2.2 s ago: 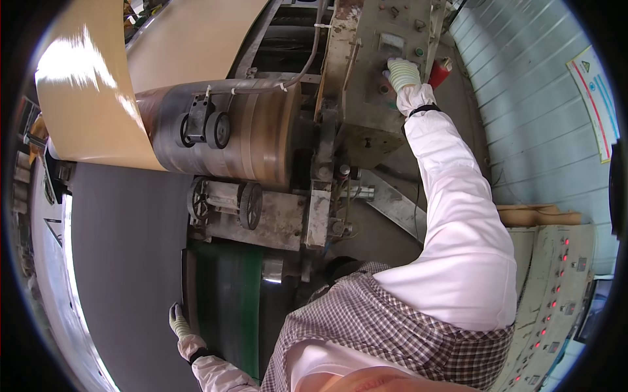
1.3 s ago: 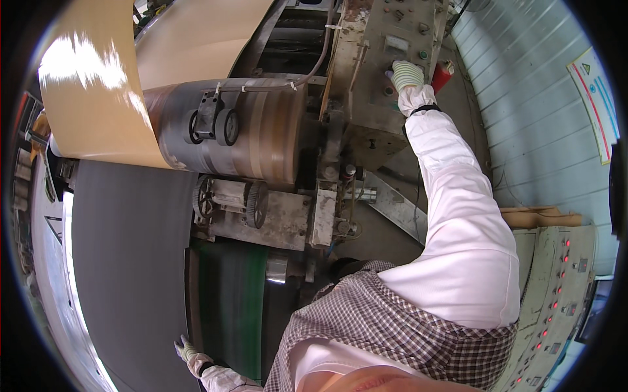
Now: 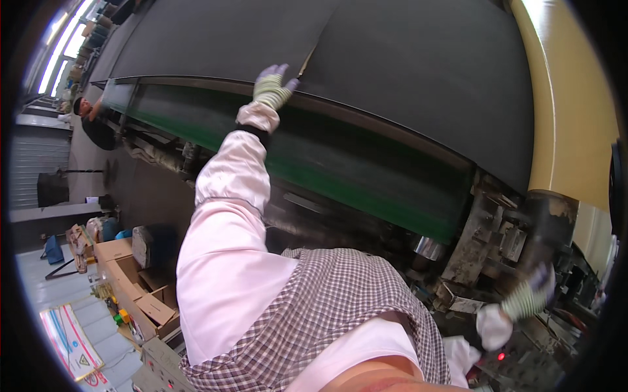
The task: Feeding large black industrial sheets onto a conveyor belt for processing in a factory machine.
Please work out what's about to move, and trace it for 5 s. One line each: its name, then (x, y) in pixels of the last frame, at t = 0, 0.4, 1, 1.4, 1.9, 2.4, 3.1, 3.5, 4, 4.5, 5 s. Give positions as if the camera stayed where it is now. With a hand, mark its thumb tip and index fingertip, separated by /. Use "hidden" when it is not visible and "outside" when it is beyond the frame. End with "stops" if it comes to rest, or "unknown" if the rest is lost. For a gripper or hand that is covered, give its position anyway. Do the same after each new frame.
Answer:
large black sheet: (427, 73) (491, 87) hidden hidden hidden hidden hidden hidden hidden hidden hidden
large black sheet: (221, 34) (292, 36) (335, 45) (362, 54) (374, 34) (373, 38) (404, 52) (423, 54) (493, 86) (477, 72) (486, 74)
large black sheet: hidden hidden hidden hidden (163, 12) (163, 12) (163, 12) (227, 45) (274, 27) (277, 11) (304, 13)
left hand: (301, 82)/(291, 66) (374, 96)/(367, 81) (308, 75)/(291, 64) (339, 110)/(323, 96) (359, 103)/(347, 92) (355, 81)/(341, 71) (292, 77)/(275, 63) (286, 90)/(270, 77) (311, 79)/(299, 68) (282, 92)/(271, 76) (323, 94)/(313, 80)
right hand: (543, 271)/(550, 271) (419, 108)/(429, 96) (517, 181)/(521, 176) (533, 201)/(535, 202) (451, 146)/(460, 130) (476, 191)/(483, 177) (472, 177)/(475, 161) (395, 115)/(389, 97) (387, 122)/(387, 100) (393, 125)/(402, 106) (425, 123)/(433, 107)

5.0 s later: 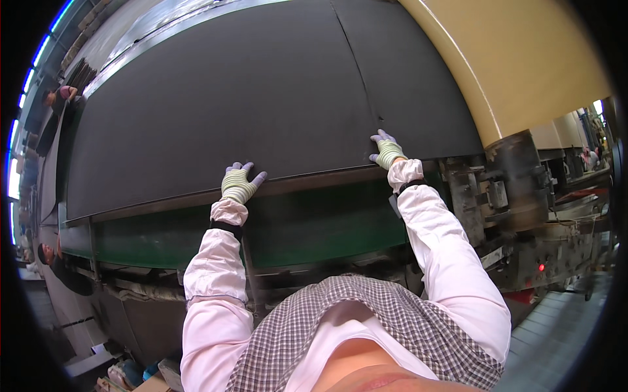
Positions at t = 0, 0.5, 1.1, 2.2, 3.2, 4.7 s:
large black sheet: (412, 83) (388, 61) hidden hidden hidden hidden
large black sheet: (221, 103) (240, 137) (308, 133) (246, 149) (353, 117) (348, 82)
large black sheet: (51, 171) (51, 171) hidden (120, 243) (149, 200) (218, 174)
left hand: (265, 178)/(249, 165) (319, 185)/(301, 177) (448, 136)/(429, 128) (210, 223)/(197, 223) (229, 232)/(215, 228) (271, 207)/(260, 205)
right hand: (373, 160)/(374, 139) (399, 142)/(395, 126) (476, 193)/(471, 175) (403, 216)/(393, 199) (340, 204)/(331, 187) (397, 244)/(401, 227)

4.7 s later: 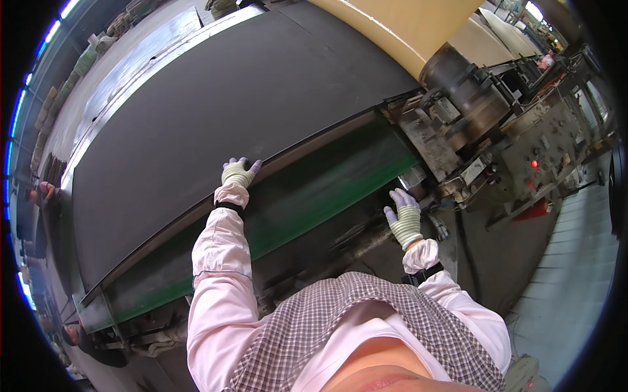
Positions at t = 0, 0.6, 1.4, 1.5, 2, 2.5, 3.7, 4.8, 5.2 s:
large black sheet: (216, 122) (224, 156) (456, 72) (456, 72) (456, 72) (456, 72) (486, 61) hidden hidden
round green stool: hidden hidden (281, 238) (291, 230) (281, 189) (239, 178) stops
left hand: (259, 164)/(245, 162) (366, 135)/(348, 121) (238, 262)/(255, 254) (239, 246)/(258, 239) (236, 198)/(246, 199) (225, 203)/(210, 199) (278, 18)/(272, 10) (444, 107)/(435, 96) (347, 2)/outside
right hand: (386, 210)/(392, 193) (413, 225)/(416, 207) (302, 193)/(309, 188) (319, 187)/(325, 186) (309, 185)/(309, 176) (409, 89)/(416, 76) (422, 100)/(443, 91) (424, 164)/(445, 156) (367, 204)/(382, 203)

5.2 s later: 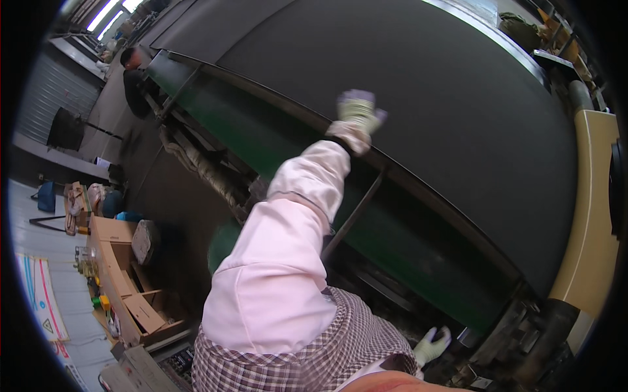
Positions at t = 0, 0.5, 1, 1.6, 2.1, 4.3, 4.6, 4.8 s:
large black sheet: (422, 93) (435, 111) (443, 173) (407, 150) (407, 150) hidden hidden hidden
large black sheet: (216, 27) (216, 27) (216, 27) (224, 73) (283, 72) (271, 132) (226, 102) (233, 83)
left hand: (398, 123)/(386, 109) (404, 158)/(394, 140) (359, 133)/(361, 112) (369, 113)/(375, 86) (320, 77)/(314, 65) (342, 102)/(337, 92) (328, 105)/(322, 95) (308, 79)/(304, 64)
right hand: (429, 335)/(440, 332) (346, 348)/(351, 348) (298, 348)/(297, 347) (291, 299)/(301, 302) (291, 307)/(301, 312) (329, 301)/(333, 301) (323, 301)/(330, 302) (321, 298)/(325, 298)

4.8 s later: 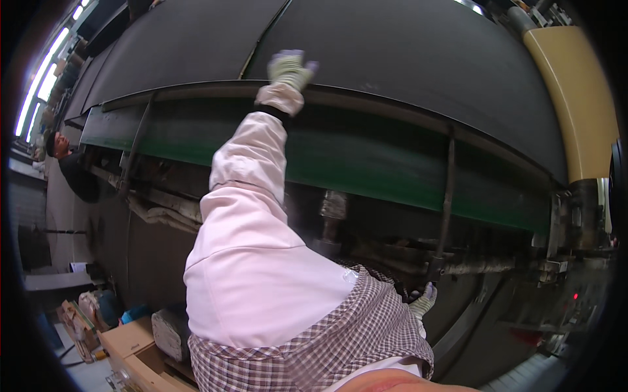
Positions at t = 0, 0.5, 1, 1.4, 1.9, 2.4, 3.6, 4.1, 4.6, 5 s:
large black sheet: (412, 54) (478, 80) (544, 203) (544, 203) (544, 203) (544, 203) hidden hidden hidden hidden
large black sheet: (182, 49) (247, 26) (279, 82) (325, 50) (348, 26) (389, 27) (399, 64) (417, 74) (468, 91) (496, 120)
large black sheet: hidden hidden hidden hidden hidden hidden (149, 53) (149, 53) (193, 32) (238, 51)
left hand: (313, 69)/(297, 55) (342, 88)/(343, 68) (366, 63)/(349, 43) (325, 66)/(307, 53) (296, 50)/(279, 44) (365, 64)/(345, 53) (409, 95)/(407, 81) (283, 53)/(271, 36) (322, 68)/(316, 46) (375, 102)/(370, 78)
right hand: (428, 286)/(428, 284) (416, 289)/(417, 286) (427, 294)/(427, 291) (409, 292)/(412, 288) (377, 261)/(376, 258) (371, 244)/(370, 242) (394, 281)/(394, 278) (396, 278)/(397, 275) (428, 295)/(429, 292) (430, 196)/(444, 186)

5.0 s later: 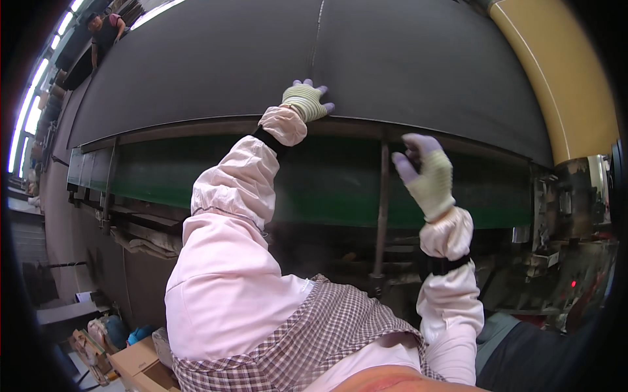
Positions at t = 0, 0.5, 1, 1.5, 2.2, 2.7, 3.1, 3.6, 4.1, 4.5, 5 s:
large black sheet: (432, 69) (447, 119) (477, 107) (514, 128) (511, 127) hidden hidden hidden hidden hidden hidden
large black sheet: (196, 64) (226, 113) (269, 85) (329, 93) (345, 80) (290, 86) (337, 158) (486, 197) stops
left hand: (328, 106)/(318, 88) (197, 165)/(177, 156) (193, 163)/(183, 155) (231, 166)/(219, 155) (303, 163)/(288, 146) (389, 146)/(375, 131) (352, 178)/(335, 167) (331, 297)/(329, 291) (138, 218)/(122, 208) (213, 325)/(206, 327) (250, 243)/(240, 227)
right hand: (400, 158)/(409, 142) (358, 171)/(371, 140) (402, 150)/(419, 125) (476, 165)/(479, 149) (471, 151)/(473, 139) (452, 165)/(452, 143) (468, 227)/(475, 205) (437, 253)/(444, 238) (463, 266)/(468, 250) (469, 283)/(479, 270) (459, 216)/(469, 202)

